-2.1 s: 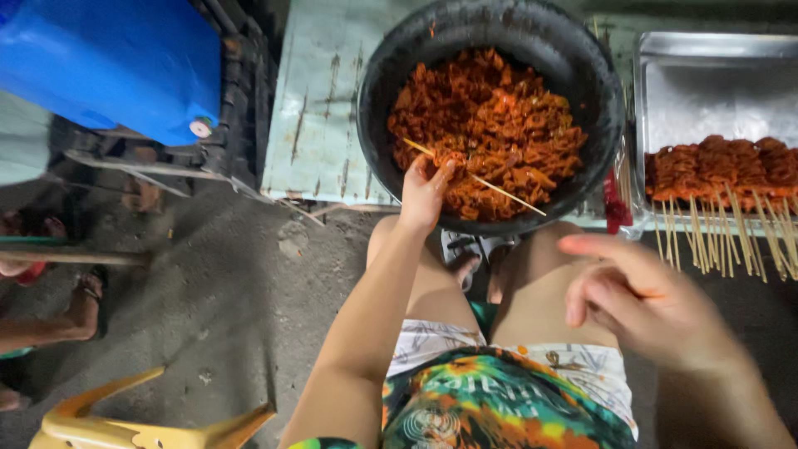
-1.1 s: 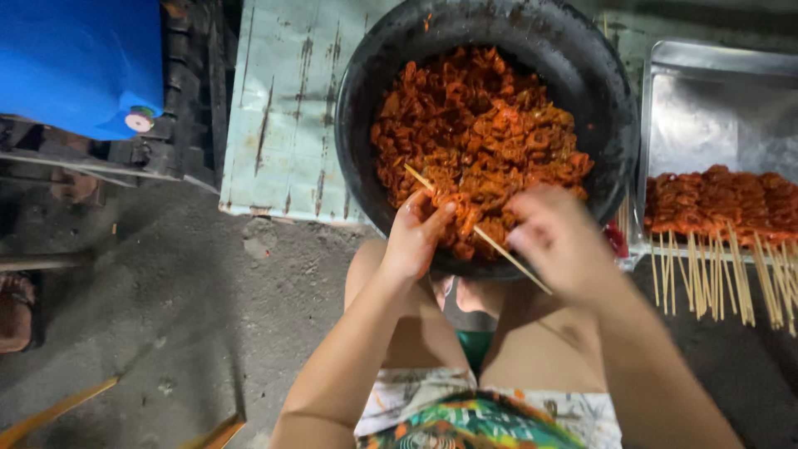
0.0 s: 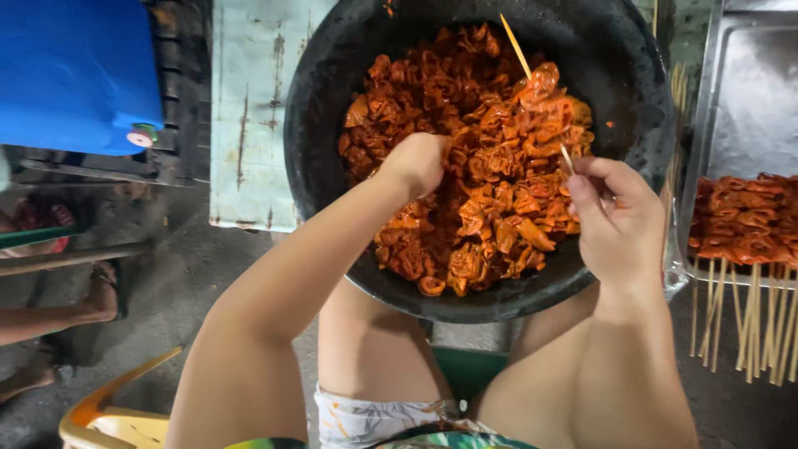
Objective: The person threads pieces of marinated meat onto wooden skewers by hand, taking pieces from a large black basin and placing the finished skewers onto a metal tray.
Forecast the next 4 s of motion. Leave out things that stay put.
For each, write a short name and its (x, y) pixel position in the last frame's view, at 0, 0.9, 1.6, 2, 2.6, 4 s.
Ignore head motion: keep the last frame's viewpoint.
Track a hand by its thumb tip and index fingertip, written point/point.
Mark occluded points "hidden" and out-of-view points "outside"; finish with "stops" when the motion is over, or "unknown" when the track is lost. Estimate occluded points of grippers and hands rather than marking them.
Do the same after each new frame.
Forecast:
wooden skewer with marinated meat: (542, 102) (450, 164) (448, 169) (444, 171) (437, 165) (499, 128)
marinated meat piece: hidden (353, 125) (364, 130) (370, 141) (392, 135) (475, 100)
left hand: (433, 168)/(436, 161) (350, 128)/(345, 118) (362, 129)/(357, 125) (377, 141)/(373, 129) (376, 130)/(383, 126) (442, 175)/(450, 158)
right hand: (571, 177)/(573, 167) (514, 197)/(514, 181) (502, 198)/(505, 183) (496, 197)/(495, 183) (485, 201)/(486, 186) (543, 183)/(545, 176)

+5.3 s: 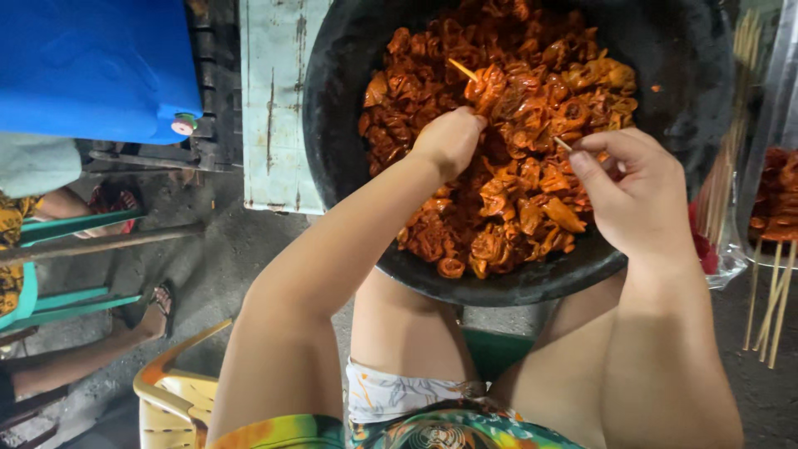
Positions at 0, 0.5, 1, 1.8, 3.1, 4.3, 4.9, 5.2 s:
wooden skewer with marinated meat: (516, 110) (516, 117) (490, 136) (487, 136) (528, 103) outside outside hidden
marinated meat piece: (487, 86) (487, 94) (467, 118) (469, 117) (512, 71) hidden hidden hidden
marinated meat piece: hidden (440, 113) (413, 104) (432, 103) (497, 44) outside hidden hidden
left hand: (467, 136)/(477, 129) (444, 114)/(443, 96) (398, 101)/(409, 85) (419, 108)/(400, 59) (412, 206)/(409, 193) (422, 204)/(413, 189) (423, 208)/(417, 198) (431, 225)/(425, 209)
right hand: (576, 156)/(582, 145) (578, 160)/(583, 150) (557, 170)/(560, 158) (543, 175)/(547, 163) (570, 156)/(562, 160) outside outside (741, 36)/(745, 31)

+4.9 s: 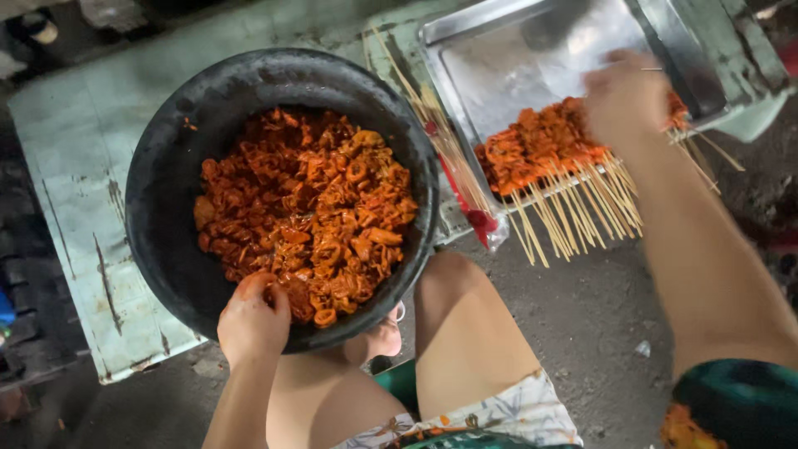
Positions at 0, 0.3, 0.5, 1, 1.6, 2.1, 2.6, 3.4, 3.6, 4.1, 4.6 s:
wooden skewer: hidden hidden hidden (445, 29) (322, 151) (354, 129) (342, 151) (335, 160) (333, 161) (314, 163) (326, 169)
left hand: (274, 282)/(267, 277) (283, 291)/(272, 282) (282, 293)/(271, 282) (285, 294)/(272, 285) (275, 282)/(270, 275) (320, 236)/(319, 238) (264, 203)/(260, 195) (274, 278)/(272, 271) (282, 276)/(278, 269) (256, 255)/(255, 246) (281, 257)/(277, 256)
right hand: (598, 97)/(601, 88) (422, 85)/(426, 82) (429, 74)/(436, 78) (455, 44)/(447, 34) (355, 198)/(357, 227) (368, 178)/(361, 191) (357, 180)/(342, 177) (355, 180)/(347, 187) (354, 182)/(346, 193) (353, 196)/(345, 200) (357, 196)/(345, 196)

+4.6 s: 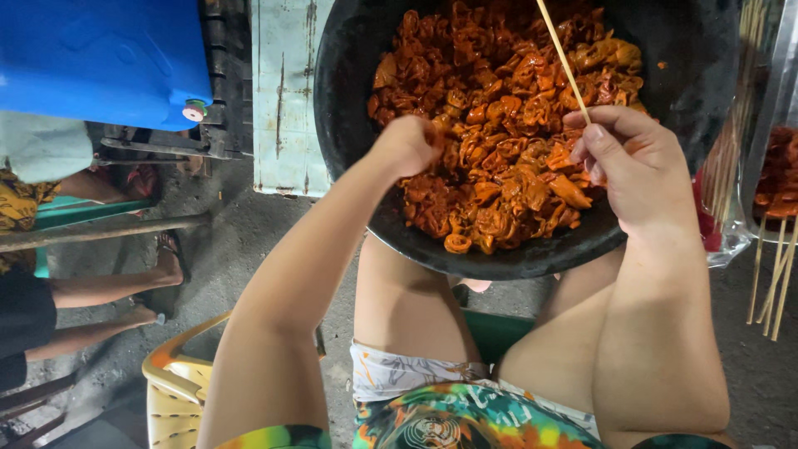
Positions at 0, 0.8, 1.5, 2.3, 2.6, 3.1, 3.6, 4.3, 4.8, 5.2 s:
wooden skewer: (570, 75) (492, 163) (477, 182) (474, 187) (452, 175) (501, 137) (518, 128) (545, 118) (539, 116) (548, 117)
marinated meat piece: hidden (416, 154) (409, 153) (422, 151) (434, 164) (512, 148) (526, 139) (549, 127) (543, 126) (557, 126)
left hand: (436, 151)/(431, 146) (410, 158)/(413, 143) (399, 155)/(397, 142) (410, 154)/(410, 145) (431, 164)/(433, 151) (442, 151)/(442, 139) (455, 194)/(449, 187) (488, 113)/(486, 98) (472, 131)/(468, 105) (466, 109)/(472, 96)
right hand: (587, 128)/(569, 120) (545, 192)/(536, 178) (532, 208)/(530, 199) (511, 209)/(508, 198) (495, 204)/(495, 197) (540, 178)/(541, 172) (557, 170)/(556, 161) (578, 159)/(577, 156) (573, 158)/(574, 155) (583, 159)/(584, 154)

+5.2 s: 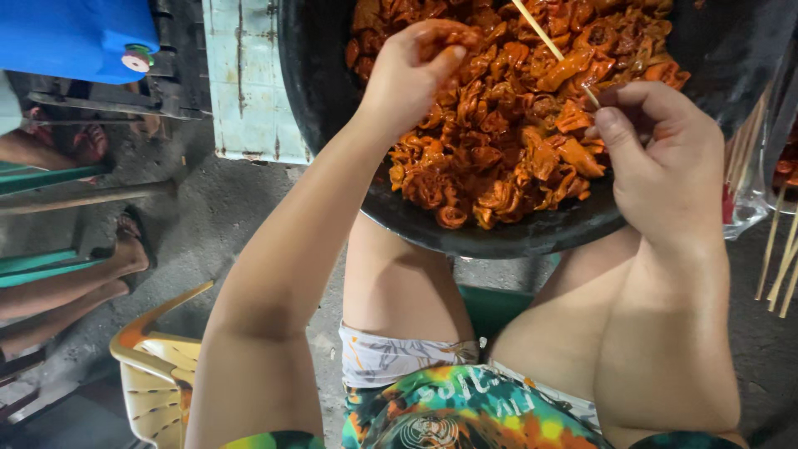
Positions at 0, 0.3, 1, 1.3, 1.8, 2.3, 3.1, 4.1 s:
wooden skewer: (561, 59) (530, 77) (506, 87) (509, 90) (514, 84) (511, 85) (503, 76) (493, 75)
marinated meat piece: (571, 70) (549, 91) (539, 107) (537, 106) (539, 100) (535, 99) (534, 95) (523, 95)
marinated meat piece: (456, 40) (428, 26) (415, 29) (425, 38) (438, 32) (435, 34) (445, 29) (463, 51)
left hand: (463, 52)/(469, 37) (417, 35)/(428, 12) (406, 32)/(412, 13) (423, 40)/(429, 19) (418, 35)/(425, 18) (415, 35)/(423, 24) (424, 52)/(417, 10) (461, 60)/(472, 35)
right hand: (599, 111)/(600, 104) (586, 126)/(584, 115) (577, 134)/(577, 125) (574, 133)/(574, 124) (576, 130)/(574, 122) (573, 129)/(571, 120) (558, 127)/(560, 117) (550, 125)/(552, 114)

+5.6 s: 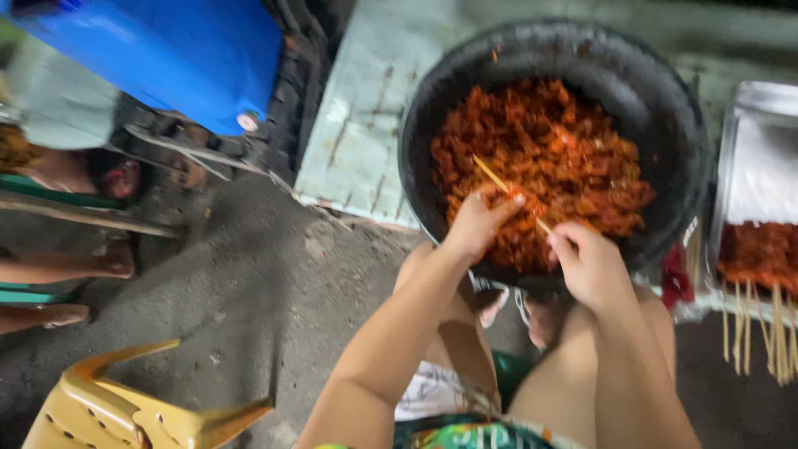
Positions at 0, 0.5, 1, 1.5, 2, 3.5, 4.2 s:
wooden skewer: (519, 202) (529, 194) (537, 198) (576, 154) (595, 121) (585, 140) (589, 145)
marinated meat piece: (530, 212) (547, 201) (565, 189) (584, 177) (598, 142) (594, 158) (598, 159)
marinated meat piece: (515, 197) (526, 192) (536, 200) (577, 159) (596, 124) (587, 142) (590, 142)
left hand: (520, 200)/(521, 191) (542, 210)/(542, 192) (550, 216)/(548, 199) (519, 191)/(524, 178) (490, 195)/(485, 192) (521, 132)/(521, 124) (497, 180)/(510, 162)
right hand: (554, 238)/(553, 237) (558, 239)/(556, 241) (557, 243)/(565, 239) (589, 209)/(582, 213) (600, 185)/(594, 183) (608, 189)/(598, 183) (611, 192)/(601, 185)

